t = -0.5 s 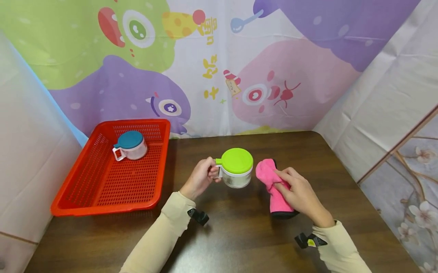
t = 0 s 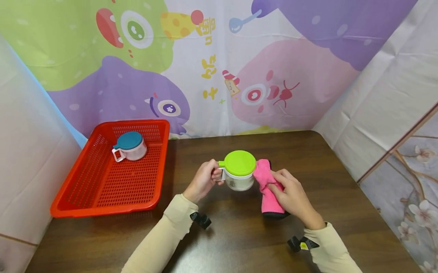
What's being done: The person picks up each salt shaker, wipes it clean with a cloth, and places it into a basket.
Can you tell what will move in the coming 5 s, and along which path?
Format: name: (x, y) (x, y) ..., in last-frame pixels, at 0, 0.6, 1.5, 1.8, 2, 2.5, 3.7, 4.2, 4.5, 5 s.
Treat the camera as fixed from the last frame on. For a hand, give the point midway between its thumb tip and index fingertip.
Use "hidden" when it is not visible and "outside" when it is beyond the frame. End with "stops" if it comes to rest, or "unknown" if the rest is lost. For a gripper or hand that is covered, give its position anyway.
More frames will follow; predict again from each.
white salt shaker with green lid: (240, 170) (240, 172) (238, 172) (237, 172) (236, 174) (238, 179) (241, 191) (237, 184) (236, 178) (235, 168)
pink cloth with black trim: (270, 187) (267, 182) (263, 179) (261, 177) (259, 176) (259, 179) (255, 175) (256, 174) (259, 173) (261, 170)
right hand: (264, 177) (263, 174) (257, 168) (253, 167) (251, 168) (249, 170) (245, 170) (247, 169) (250, 167) (254, 162)

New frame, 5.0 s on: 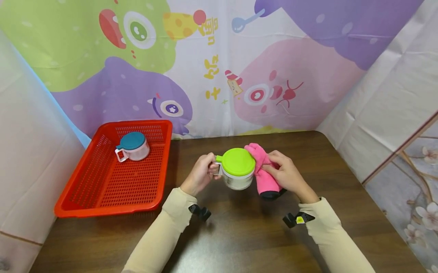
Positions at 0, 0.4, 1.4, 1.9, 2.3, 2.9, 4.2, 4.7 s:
white salt shaker with green lid: (238, 168) (237, 163) (235, 155) (235, 150) (236, 148) (236, 149) (235, 145) (233, 147)
pink cloth with black trim: (264, 171) (264, 171) (255, 171) (248, 173) (240, 177) (240, 182) (241, 174) (247, 171)
left hand: (212, 162) (212, 158) (214, 154) stops
right hand: (257, 163) (259, 161) (255, 162) (247, 169) (240, 176) (241, 179) (241, 171) (247, 167)

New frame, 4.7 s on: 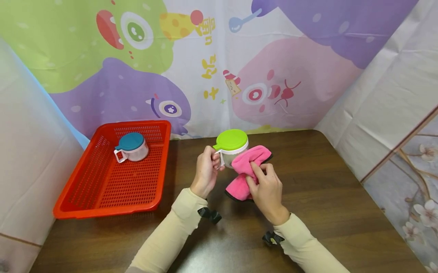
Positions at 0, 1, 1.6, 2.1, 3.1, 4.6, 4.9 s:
white salt shaker with green lid: (231, 146) (230, 150) (231, 150) (235, 144) (231, 150) (236, 164) (236, 167)
pink cloth with black trim: (246, 171) (250, 165) (249, 164) (241, 166) (249, 170) (263, 161) (262, 159)
left hand: (213, 154) (212, 156) (215, 156) (217, 155) (210, 155) (210, 163) (209, 163)
right hand: (245, 167) (249, 158) (248, 158) (239, 167) (248, 165) (254, 153) (251, 151)

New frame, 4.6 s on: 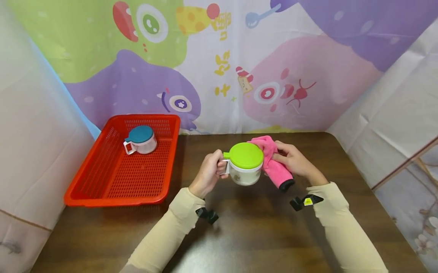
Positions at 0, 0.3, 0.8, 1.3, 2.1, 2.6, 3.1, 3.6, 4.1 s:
white salt shaker with green lid: (245, 164) (245, 166) (245, 169) (248, 177) (249, 181) (248, 180) (248, 180) (245, 183) (241, 179)
pink cloth with black trim: (272, 162) (272, 160) (267, 157) (262, 159) (260, 157) (260, 155) (252, 155) (250, 160) (257, 164)
right hand: (263, 153) (261, 151) (255, 151) (250, 156) (249, 151) (251, 149) (248, 156) (250, 164) (256, 166)

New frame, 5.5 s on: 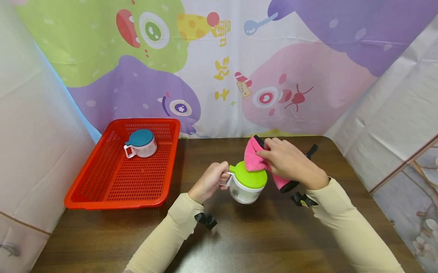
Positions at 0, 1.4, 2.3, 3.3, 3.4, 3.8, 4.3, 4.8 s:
white salt shaker with green lid: (248, 183) (248, 190) (241, 186) (247, 188) (247, 188) (248, 191) (246, 193) (243, 196)
pink cloth with black trim: (262, 162) (249, 165) (262, 176) (268, 173) (267, 172) (261, 169) (248, 167) (248, 173)
right hand: (258, 158) (248, 168) (260, 176) (262, 167) (261, 167) (255, 166) (246, 169) (246, 175)

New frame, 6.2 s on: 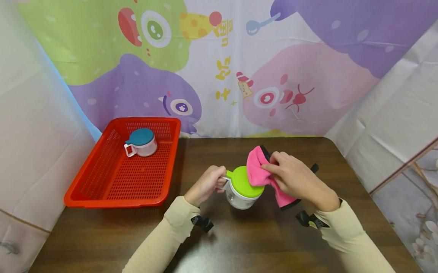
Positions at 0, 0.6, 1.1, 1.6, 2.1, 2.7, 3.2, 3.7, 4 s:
white salt shaker with green lid: (244, 188) (246, 195) (245, 198) (239, 192) (240, 177) (237, 167) (234, 161) (228, 150) (222, 145)
pink cloth with black trim: (266, 174) (257, 172) (250, 175) (259, 182) (271, 180) (277, 181) (280, 184) (281, 187) (283, 188)
left hand: (220, 175) (223, 178) (224, 177) (223, 175) (218, 170) (212, 165) (208, 160) (200, 151) (193, 146)
right hand: (261, 170) (253, 171) (249, 177) (257, 181) (267, 175) (272, 173) (273, 174) (275, 177) (275, 179)

